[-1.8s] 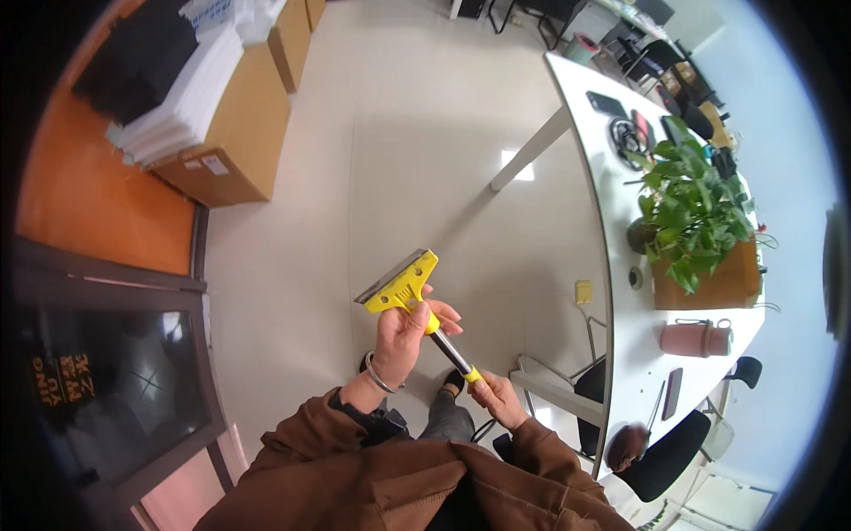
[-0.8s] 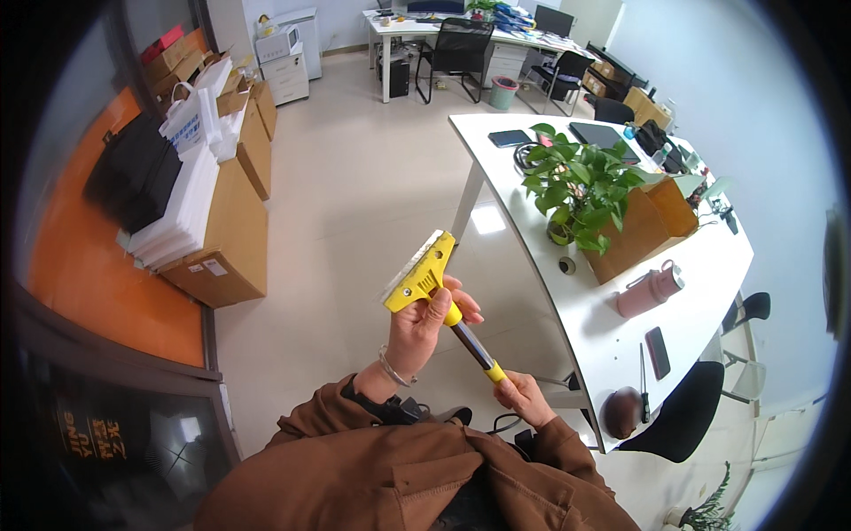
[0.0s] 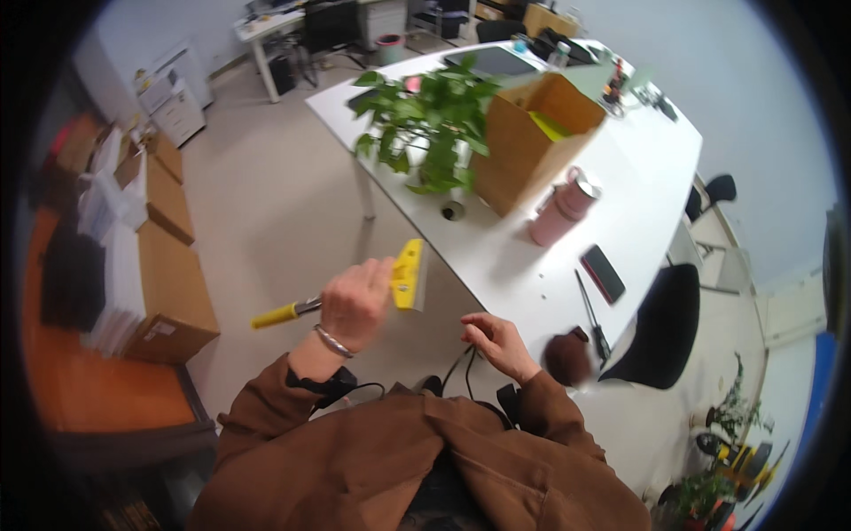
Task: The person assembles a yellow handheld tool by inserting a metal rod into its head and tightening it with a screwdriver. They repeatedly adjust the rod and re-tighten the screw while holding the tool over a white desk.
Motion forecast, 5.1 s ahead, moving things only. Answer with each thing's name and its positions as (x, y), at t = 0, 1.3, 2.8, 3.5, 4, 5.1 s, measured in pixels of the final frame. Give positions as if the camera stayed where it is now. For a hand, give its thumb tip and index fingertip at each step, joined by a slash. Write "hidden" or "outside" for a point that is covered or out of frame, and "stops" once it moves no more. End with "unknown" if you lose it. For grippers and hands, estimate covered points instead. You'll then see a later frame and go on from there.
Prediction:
yellow scraper with metal handle: (399, 279) (510, 246) (533, 263) stops
left hand: (382, 281)/(390, 256) (508, 254)/(512, 260) (533, 270)/(537, 277) (534, 267)/(531, 275) stops
right hand: (467, 329)/(463, 323) (531, 269)/(536, 263) (547, 280)/(552, 275) (550, 276)/(553, 269) (548, 279)/(553, 276) (545, 283)/(551, 279)

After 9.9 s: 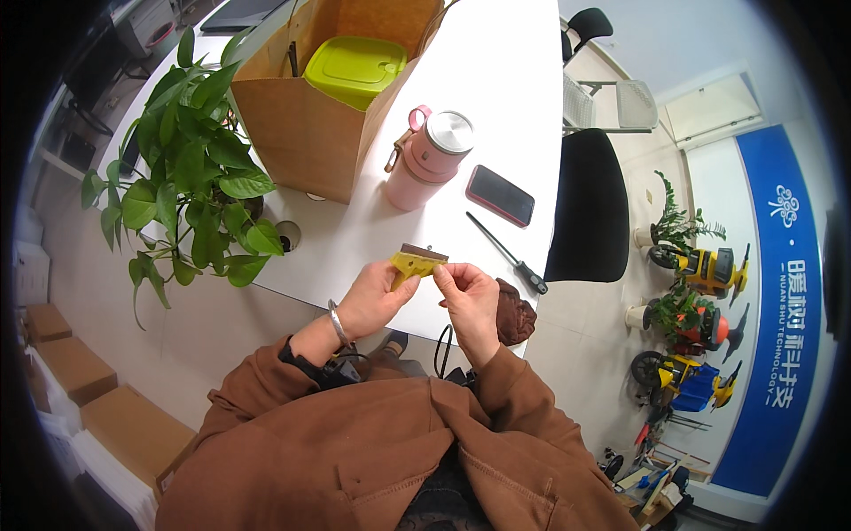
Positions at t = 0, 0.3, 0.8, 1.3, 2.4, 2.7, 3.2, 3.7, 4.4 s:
yellow scraper with metal handle: (414, 265) (409, 263) (389, 248) (378, 240) (383, 253) (382, 253) (384, 251) (383, 247) (380, 243)
black screwdriver: (509, 254) (509, 254) (504, 250) (518, 264) (469, 301) stops
left hand: (418, 283)/(424, 272) (415, 280)/(421, 281) (395, 258)/(395, 266) (387, 253)/(386, 256) (390, 265)/(388, 272) (390, 266)/(387, 274) (390, 266)/(390, 267) (389, 259)/(385, 261) (388, 256)/(389, 258)
right hand: (434, 266)/(435, 274) (432, 265)/(433, 273) (508, 261)/(513, 265) (524, 295)/(532, 284) (509, 340)/(509, 317) (507, 339)/(508, 316) (509, 340)/(507, 317) (499, 337)/(501, 330) (489, 337)/(494, 331)

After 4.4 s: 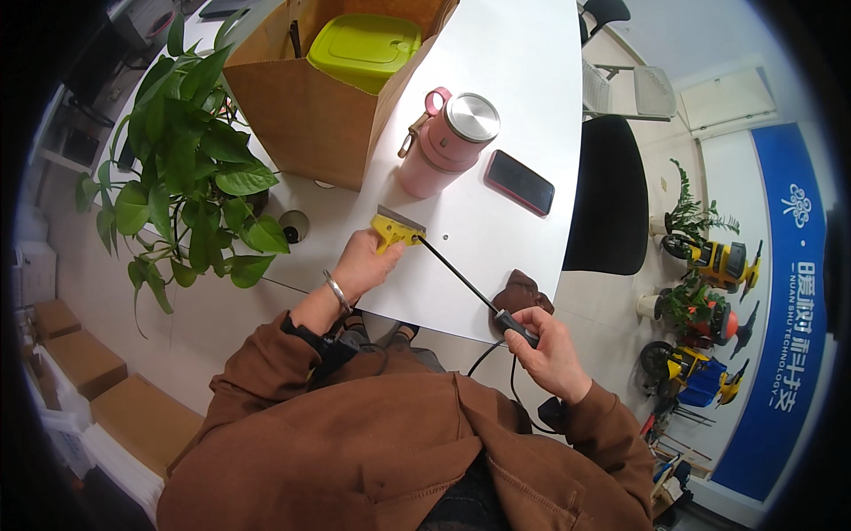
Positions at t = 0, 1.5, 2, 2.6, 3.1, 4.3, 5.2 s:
black screwdriver: (481, 297) (477, 293) (477, 292) (481, 297) (475, 298) (473, 295) (463, 299)
left hand: (402, 246)/(402, 248) (406, 241)/(401, 240) (407, 243)/(396, 242) (405, 250)/(389, 246) (406, 245)/(395, 241) (405, 242)/(393, 241) (395, 233)/(389, 222)
right hand: (507, 334)/(512, 327) (506, 332)/(514, 316) (508, 331)/(517, 313) (510, 331)/(515, 317) (504, 327)/(498, 328) (498, 334)/(503, 318) (490, 324)/(479, 333)

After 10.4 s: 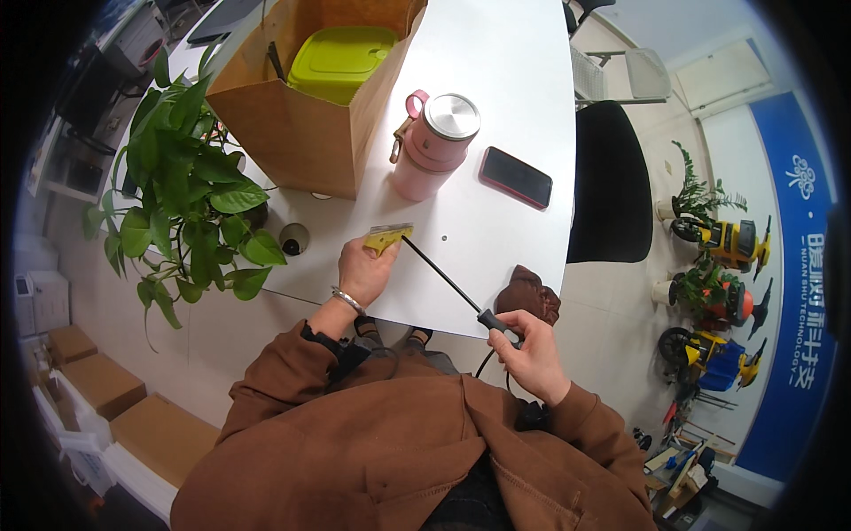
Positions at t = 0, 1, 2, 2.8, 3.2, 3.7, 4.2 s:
yellow scraper with metal handle: (384, 239) (384, 241) (381, 262) (370, 313) (372, 335) (399, 353) (412, 358)
black screwdriver: (467, 299) (517, 258) (516, 233) stops
small metal nut: (444, 238) (444, 238) (444, 238) (444, 238) (444, 236) (416, 320) (424, 325)
left hand: (396, 244)/(393, 241) (398, 251)/(398, 254) (401, 273)/(398, 272) (397, 304)/(402, 295) (384, 331)/(388, 308) (391, 334)/(403, 312) (400, 338)/(411, 317)
right hand: (491, 333)/(493, 326) (528, 291)/(537, 281) (526, 263)/(535, 245) (451, 243)/(450, 235) (443, 239)/(444, 238) (425, 329)/(419, 321) (435, 330)/(431, 322)

